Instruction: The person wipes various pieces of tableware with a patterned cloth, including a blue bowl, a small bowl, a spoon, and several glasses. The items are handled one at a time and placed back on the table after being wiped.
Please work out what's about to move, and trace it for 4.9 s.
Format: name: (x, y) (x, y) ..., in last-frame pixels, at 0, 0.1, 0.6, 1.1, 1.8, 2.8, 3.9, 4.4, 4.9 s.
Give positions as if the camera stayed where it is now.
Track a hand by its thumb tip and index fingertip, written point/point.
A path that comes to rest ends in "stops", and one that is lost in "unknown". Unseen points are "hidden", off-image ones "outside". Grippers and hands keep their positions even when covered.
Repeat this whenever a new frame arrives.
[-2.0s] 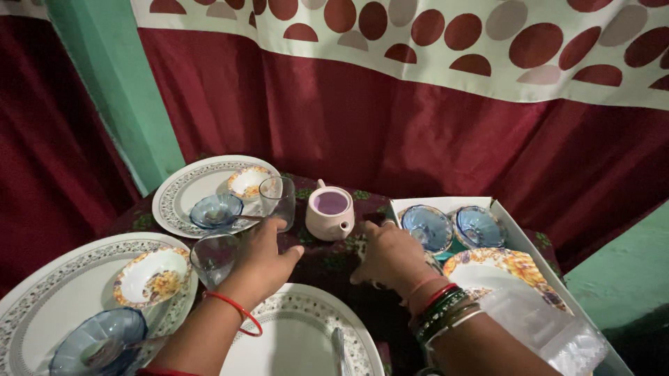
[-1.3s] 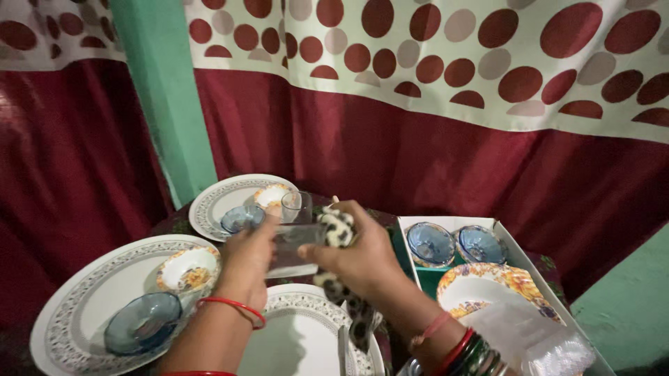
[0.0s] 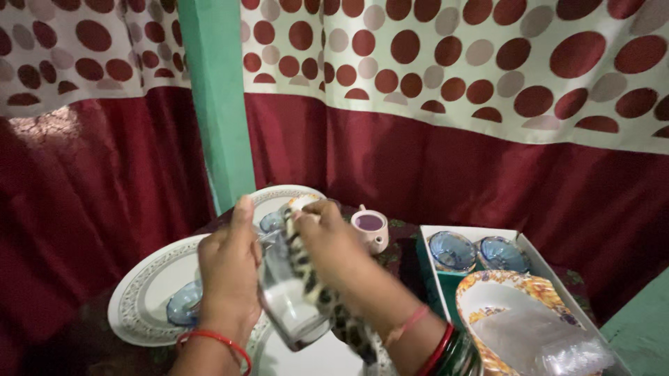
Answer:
leopard-print cloth: (324, 292) (294, 263) (312, 240) (323, 254) (337, 297) (340, 225) (351, 259) (380, 238) (385, 261)
clear drinking glass: (290, 296) (286, 297) (294, 257) (294, 259) (279, 228) (261, 184) (289, 192) (321, 207) (344, 244)
left hand: (244, 202)/(249, 250) (241, 203)/(248, 250) (250, 174)/(249, 221) (254, 165)/(252, 218) (204, 159)/(225, 208) (249, 164)/(288, 182) (315, 179)/(274, 156) (332, 189)/(318, 172) (365, 241)/(351, 208)
right hand: (294, 218)/(304, 213) (285, 229)/(304, 218) (272, 185)/(271, 177) (293, 185)/(295, 189) (309, 246)/(321, 231) (252, 207)/(262, 188) (359, 204)/(351, 220) (378, 183)/(383, 191) (367, 248)/(370, 232)

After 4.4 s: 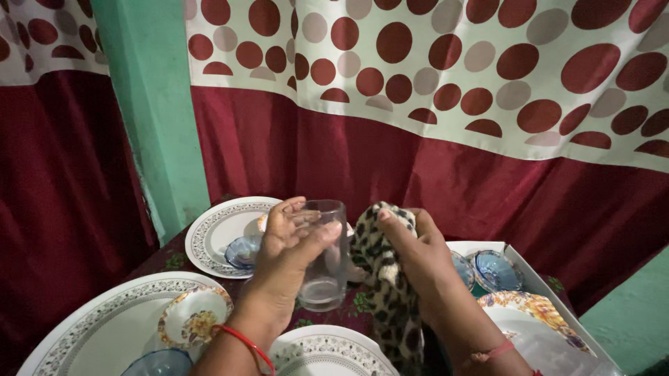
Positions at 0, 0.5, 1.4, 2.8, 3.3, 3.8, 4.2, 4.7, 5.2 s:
leopard-print cloth: (389, 282) (393, 307) (387, 311) (366, 330) (438, 365) outside (418, 325) (452, 295) (418, 306)
clear drinking glass: (320, 255) (343, 289) (301, 282) (322, 285) stops
metal spoon: outside outside outside outside outside hidden hidden hidden (403, 349)
left hand: (332, 228)/(305, 199) (366, 282)/(342, 237) (287, 268)/(278, 255) (325, 364)/(309, 344) outside outside/(304, 374) (317, 375)/(304, 364) outside/(312, 374) outside
right hand: (385, 215)/(385, 221) (370, 293)/(371, 270) (317, 283)/(322, 277) (342, 315)/(355, 283) outside/(369, 358) (360, 361)/(361, 345) (350, 317)/(350, 309) (386, 302)/(377, 291) (424, 309)/(419, 289)

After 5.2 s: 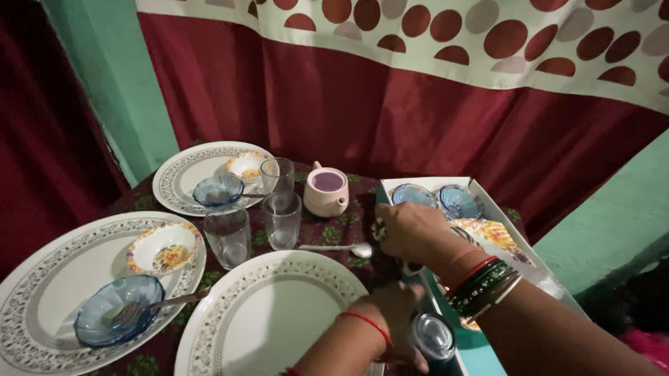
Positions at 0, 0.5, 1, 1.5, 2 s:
leopard-print cloth: (383, 234) (390, 209) (396, 247) (409, 219) (396, 217)
clear drinking glass: (433, 341) (404, 270) (315, 190) (334, 204) (318, 206)
left hand: (417, 366)/(414, 297) (395, 286)/(379, 246) (324, 214)/(293, 178) (305, 283)/(295, 262) (287, 310)/(273, 286)
right hand: (387, 236)/(385, 219) (388, 219)/(389, 195) (362, 187)/(351, 201) (347, 221)/(341, 200) (333, 209)/(324, 200)

